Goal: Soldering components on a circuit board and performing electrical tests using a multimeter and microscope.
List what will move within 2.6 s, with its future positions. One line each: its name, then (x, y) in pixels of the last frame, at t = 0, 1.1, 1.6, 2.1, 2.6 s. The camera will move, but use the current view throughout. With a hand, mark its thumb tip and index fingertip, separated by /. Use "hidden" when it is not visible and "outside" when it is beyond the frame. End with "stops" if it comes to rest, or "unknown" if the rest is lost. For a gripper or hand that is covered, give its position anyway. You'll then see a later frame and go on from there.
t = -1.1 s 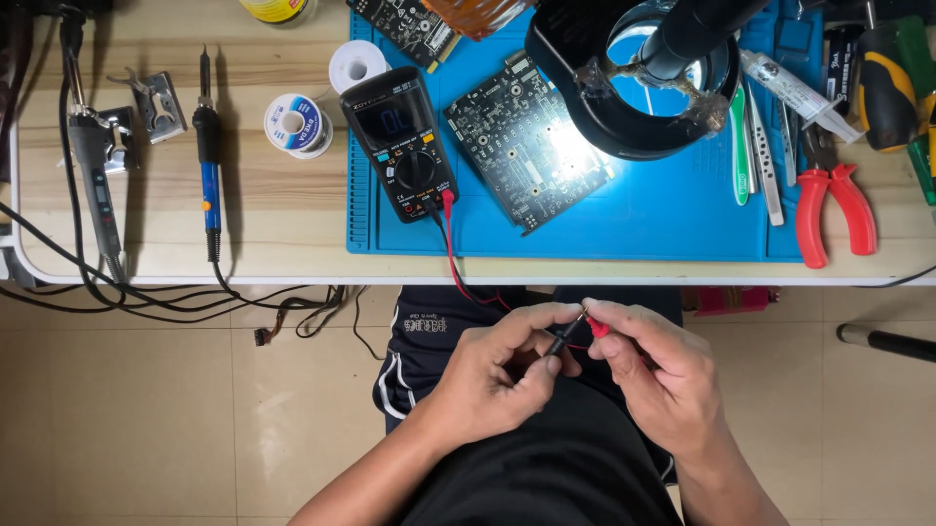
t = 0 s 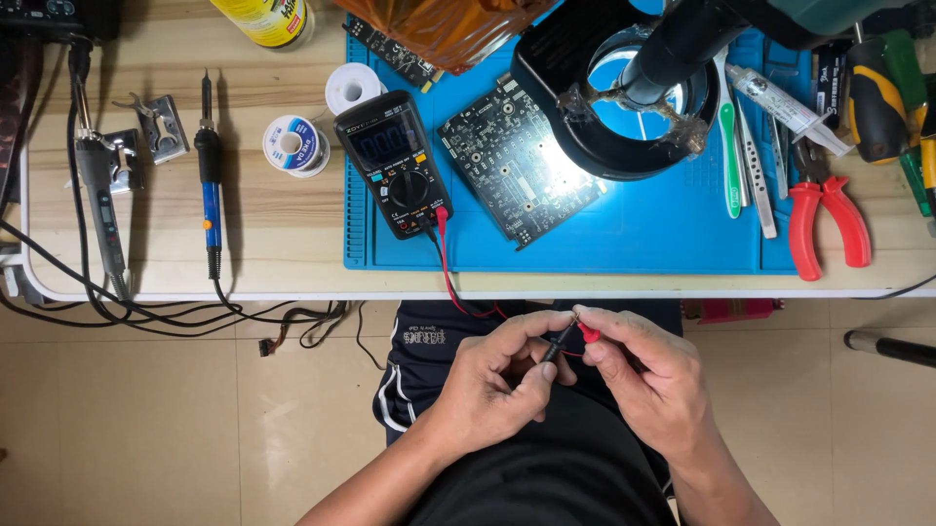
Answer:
red multimeter probe: (591, 335) (602, 362) (609, 400) (536, 213) (539, 186)
black multimeter probe: (556, 346) (613, 328) (601, 331) (661, 208) (688, 166)
left hand: (551, 364)/(571, 316) (589, 371)/(546, 363) (606, 379)/(637, 375) (560, 203)/(566, 178) (560, 177)/(550, 160)
right hand: (594, 349)/(582, 312) (588, 376)/(590, 353) (619, 361)/(607, 377) (664, 219)/(641, 195) (630, 128)/(633, 135)

